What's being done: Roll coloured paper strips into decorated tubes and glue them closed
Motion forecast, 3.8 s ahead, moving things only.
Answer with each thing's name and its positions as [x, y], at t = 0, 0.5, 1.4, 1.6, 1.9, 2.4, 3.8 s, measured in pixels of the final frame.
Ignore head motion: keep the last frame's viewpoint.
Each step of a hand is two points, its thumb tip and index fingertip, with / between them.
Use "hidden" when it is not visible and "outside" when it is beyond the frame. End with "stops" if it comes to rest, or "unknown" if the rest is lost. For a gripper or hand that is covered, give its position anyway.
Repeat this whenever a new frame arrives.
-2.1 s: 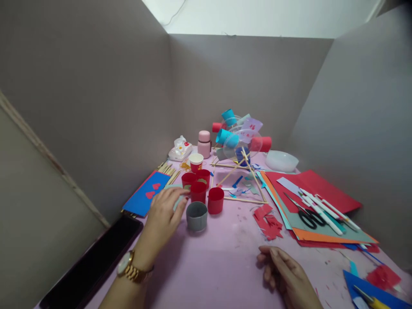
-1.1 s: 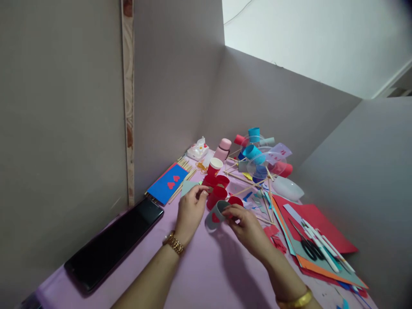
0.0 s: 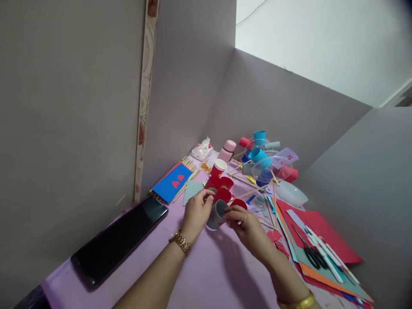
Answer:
grey-green paper tube: [216, 215] [226, 206] [238, 210] [241, 213] [235, 211] [208, 190] [206, 195]
left hand: [217, 194]/[216, 193] [239, 218]/[229, 191] [234, 225]/[231, 197] [231, 226]/[234, 197] [201, 196]/[197, 174] [182, 180]/[178, 176] [178, 176]/[173, 170]
right hand: [230, 221]/[220, 224] [243, 208]/[240, 199] [236, 220]/[245, 200] [238, 220]/[236, 211] [240, 212]/[235, 215] [205, 192]/[204, 193] [230, 251]/[224, 248]

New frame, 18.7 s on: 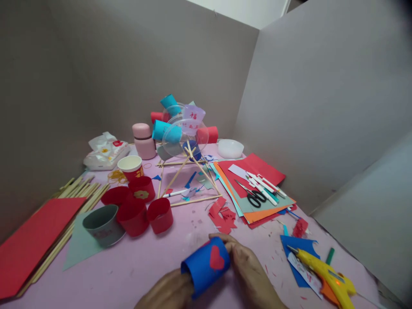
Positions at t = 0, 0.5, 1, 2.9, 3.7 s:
blue paper strip with red hearts: [206, 266] [199, 262] [193, 266] [211, 299] outside
right hand: [231, 247]/[216, 262] [213, 266]/[216, 279] [209, 283]/[212, 284] [214, 250]/[216, 257] [343, 299]/[349, 299]

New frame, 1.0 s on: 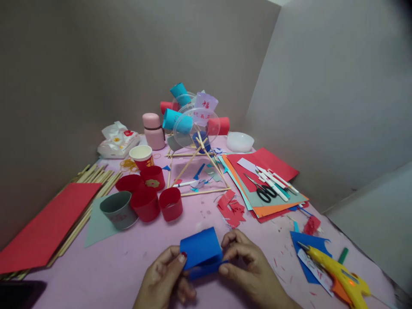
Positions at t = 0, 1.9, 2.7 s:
blue paper strip with red hearts: [202, 252] [219, 284] [226, 302]
left hand: [189, 248]/[188, 254] [205, 281]/[208, 278] [194, 275]/[211, 255]
right hand: [220, 270]/[222, 271] [222, 240]/[224, 246] [354, 296]/[360, 297]

